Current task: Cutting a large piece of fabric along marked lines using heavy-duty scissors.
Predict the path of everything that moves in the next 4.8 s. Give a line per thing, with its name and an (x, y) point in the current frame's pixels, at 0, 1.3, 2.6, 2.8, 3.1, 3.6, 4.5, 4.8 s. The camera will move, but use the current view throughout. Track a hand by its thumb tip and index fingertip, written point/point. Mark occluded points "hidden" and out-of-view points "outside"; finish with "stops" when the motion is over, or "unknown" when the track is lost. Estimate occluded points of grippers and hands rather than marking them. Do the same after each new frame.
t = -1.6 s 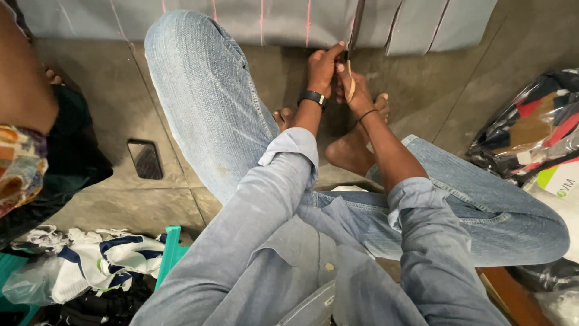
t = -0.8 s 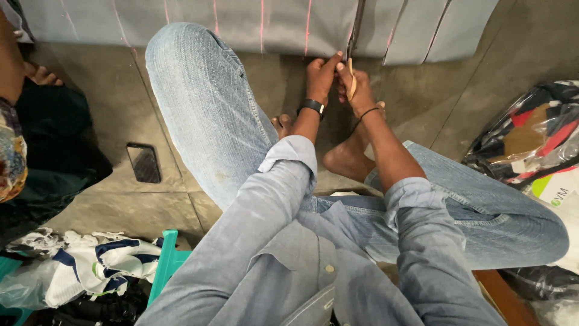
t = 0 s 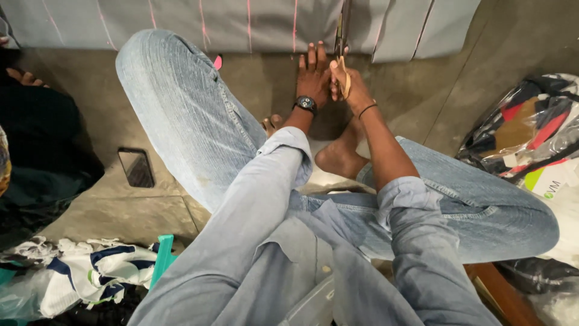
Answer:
large tailor's scissors with tan handle: (341, 53) (344, 33) (350, 2) outside outside outside outside outside
left hand: (334, 82)/(332, 60) (344, 85)/(333, 52) (349, 101)/(341, 56) (349, 100)/(344, 53) (350, 102)/(346, 53) (353, 106)/(346, 56) stops
right hand: (334, 63)/(334, 82) (337, 41)/(334, 63) (341, 15)/(341, 40) (348, 3)/(344, 30) outside/(346, 26) outside/(349, 9) outside outside

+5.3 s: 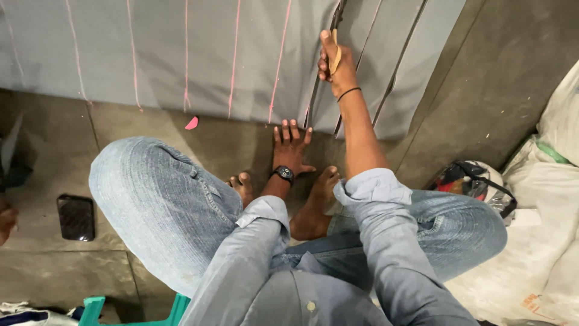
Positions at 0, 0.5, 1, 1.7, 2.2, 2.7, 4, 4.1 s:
large tailor's scissors with tan handle: (336, 27) (337, 12) (327, 26) (326, 7) (317, 15) outside outside outside
left hand: (312, 170)/(310, 127) (314, 167)/(310, 124) (311, 146)/(309, 131) (312, 105)/(325, 79) (301, 133)/(318, 85) (297, 138)/(319, 86) (307, 119)/(326, 78) (305, 126)/(325, 76)
right hand: (326, 32)/(325, 58) (328, 12)/(329, 38) (317, 34)/(320, 56) (315, 24)/(315, 45) (310, 25)/(308, 49) (315, 1)/(312, 33) outside/(318, 3) outside/(319, 0)

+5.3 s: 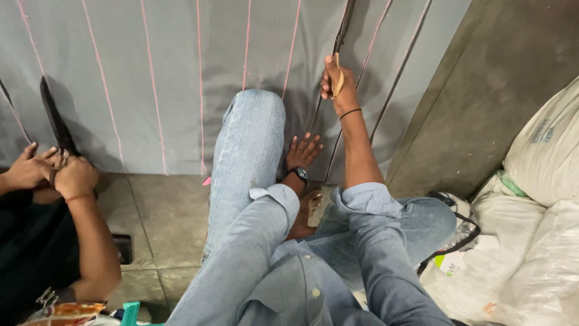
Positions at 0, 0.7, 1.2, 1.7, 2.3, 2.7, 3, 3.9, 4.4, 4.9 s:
large tailor's scissors with tan handle: (337, 50) (339, 32) (346, 21) (352, 14) outside outside outside outside outside outside
left hand: (300, 157)/(321, 145) (303, 159)/(322, 148) (301, 161)/(323, 149) (308, 162)/(325, 151) (310, 166)/(326, 155) (309, 166)/(326, 155) (309, 168)/(327, 156) (327, 178)/(330, 154) (320, 177)/(325, 149) (319, 181)/(323, 153)
right hand: (330, 57)/(328, 79) (335, 36)/(331, 62) (341, 24)/(339, 52) (345, 14)/(345, 43) outside/(350, 27) outside/(358, 13) outside/(363, 0) outside outside outside

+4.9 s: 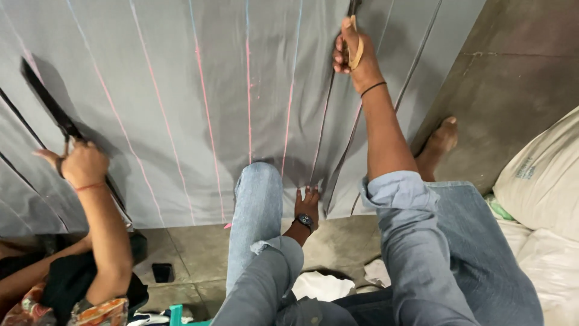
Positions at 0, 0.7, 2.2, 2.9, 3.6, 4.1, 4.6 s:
large tailor's scissors with tan handle: (353, 20) (357, 9) outside outside outside hidden hidden
left hand: (314, 219)/(317, 191) (313, 214)/(316, 190) (316, 213)/(322, 195) (320, 211)/(324, 192) (321, 217)/(324, 198) (329, 217)/(327, 197) (365, 76)/(363, 41)
right hand: (348, 20)/(343, 49) outside/(347, 29) outside outside outside unknown

